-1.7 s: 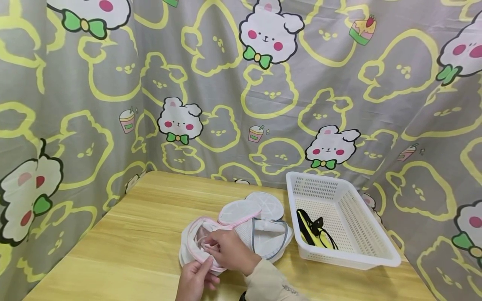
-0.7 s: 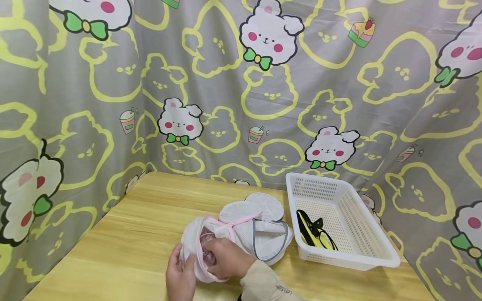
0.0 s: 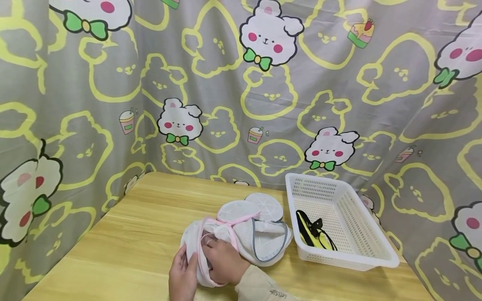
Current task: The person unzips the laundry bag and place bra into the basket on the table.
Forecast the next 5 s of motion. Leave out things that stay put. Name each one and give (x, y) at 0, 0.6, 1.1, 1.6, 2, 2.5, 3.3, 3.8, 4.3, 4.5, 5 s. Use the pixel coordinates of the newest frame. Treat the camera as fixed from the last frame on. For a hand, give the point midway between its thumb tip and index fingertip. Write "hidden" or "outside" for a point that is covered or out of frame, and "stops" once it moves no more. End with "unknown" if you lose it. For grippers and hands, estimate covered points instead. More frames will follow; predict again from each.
pale pink bra: (208, 245) (208, 243) (208, 241) (207, 244) (211, 243) (212, 239) (215, 235) (217, 232) (220, 226) (221, 223) (224, 217)
right hand: (207, 263) (208, 260) (201, 250) (206, 253) (213, 247) (219, 241) (225, 233) (230, 229) (234, 224) (235, 221) (238, 215)

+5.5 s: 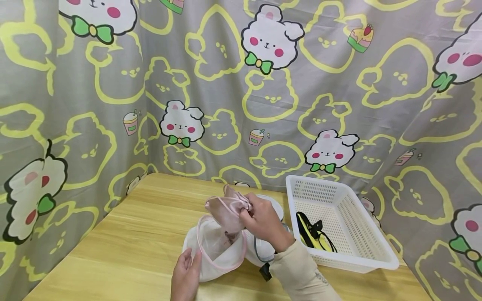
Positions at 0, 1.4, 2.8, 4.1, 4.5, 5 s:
pale pink bra: (229, 211) (245, 195) (279, 183) (300, 175) (308, 175) (316, 176)
right hand: (244, 209) (264, 192) (296, 182) (320, 178) (328, 178) (337, 179)

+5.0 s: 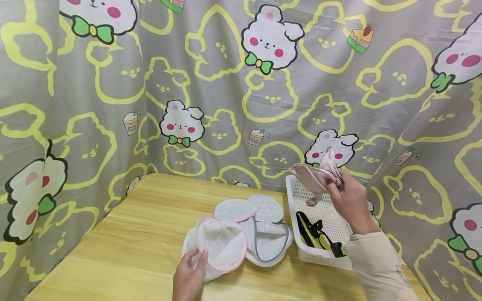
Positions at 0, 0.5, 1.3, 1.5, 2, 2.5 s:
pale pink bra: (316, 176) (325, 178) (334, 186) (335, 187) (338, 194) (338, 204)
left hand: (202, 252) (194, 253) (184, 253) (184, 253) (180, 254) (181, 256)
right hand: (337, 179) (345, 181) (353, 190) (354, 193) (357, 199) (357, 208)

